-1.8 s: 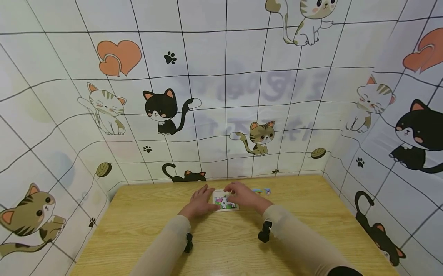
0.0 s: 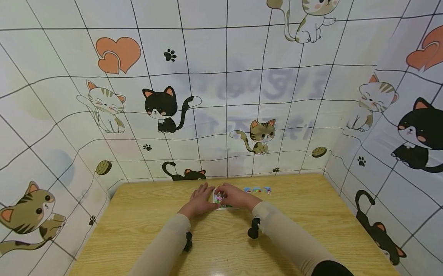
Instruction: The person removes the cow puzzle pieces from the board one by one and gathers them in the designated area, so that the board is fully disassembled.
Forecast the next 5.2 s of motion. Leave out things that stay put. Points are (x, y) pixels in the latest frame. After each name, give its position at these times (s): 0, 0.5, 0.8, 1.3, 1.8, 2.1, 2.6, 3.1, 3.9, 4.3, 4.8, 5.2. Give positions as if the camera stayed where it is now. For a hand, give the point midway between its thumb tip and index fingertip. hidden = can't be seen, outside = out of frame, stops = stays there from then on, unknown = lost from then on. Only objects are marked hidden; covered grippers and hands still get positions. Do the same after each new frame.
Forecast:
pink cow-face puzzle piece: (219, 197) (219, 196) (219, 197) (220, 197) (220, 195) (222, 194) (227, 193) (234, 192) (245, 192) (248, 192) (250, 195) (250, 197)
right hand: (220, 200) (220, 200) (220, 200) (220, 200) (222, 197) (223, 195) (227, 194) (235, 194) (247, 194) (250, 194) (251, 196) (251, 198)

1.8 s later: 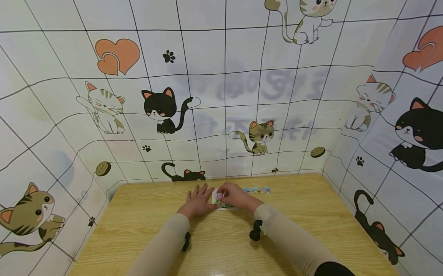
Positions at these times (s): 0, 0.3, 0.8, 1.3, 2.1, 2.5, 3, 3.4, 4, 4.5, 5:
pink cow-face puzzle piece: (219, 195) (221, 194) (226, 193) (233, 193) (244, 192) (247, 193) (249, 195) (250, 198) stops
right hand: (221, 197) (222, 196) (226, 194) (234, 194) (246, 194) (249, 195) stops

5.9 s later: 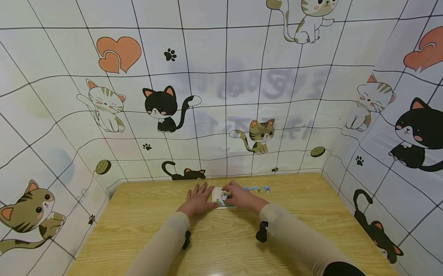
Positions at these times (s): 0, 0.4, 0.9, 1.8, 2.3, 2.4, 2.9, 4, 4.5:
white cow-body center puzzle piece: (224, 197) (225, 198) (225, 197) (225, 197) (225, 195) (226, 195) (231, 192) (250, 192) (256, 194)
right hand: (226, 196) (225, 198) (225, 199) (227, 197) (227, 196) (227, 195) (234, 191) (254, 192) (259, 194)

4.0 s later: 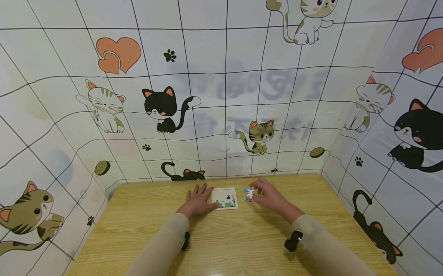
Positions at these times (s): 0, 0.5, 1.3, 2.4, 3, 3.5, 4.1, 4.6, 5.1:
white cow-body center puzzle piece: (250, 193) (256, 195) (259, 197) (259, 199) (258, 199) (258, 199) hidden hidden hidden
right hand: (254, 192) (259, 195) (262, 196) (261, 199) (261, 199) (262, 199) (247, 196) (233, 198) (231, 200)

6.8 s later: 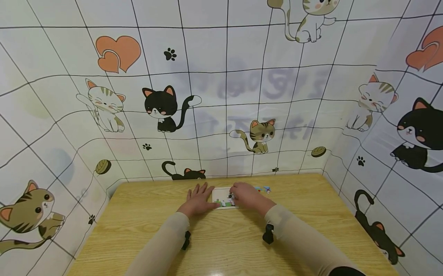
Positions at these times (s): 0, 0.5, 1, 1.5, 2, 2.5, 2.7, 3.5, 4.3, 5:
black-spotted cow puzzle piece: (232, 195) (233, 195) (241, 193) (247, 192) (257, 192) (262, 192) (264, 193) (268, 194) (269, 197) (269, 198)
right hand: (235, 198) (237, 197) (244, 194) (250, 194) (260, 193) (266, 194) (268, 194) (272, 196) (272, 199) (272, 199)

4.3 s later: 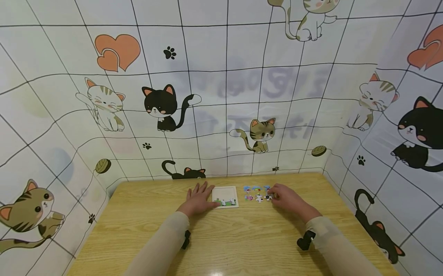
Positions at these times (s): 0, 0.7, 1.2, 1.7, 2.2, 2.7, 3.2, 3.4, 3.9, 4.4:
right hand: (272, 198) (272, 199) (273, 199) (270, 198) (249, 196) (226, 199) (221, 201) stops

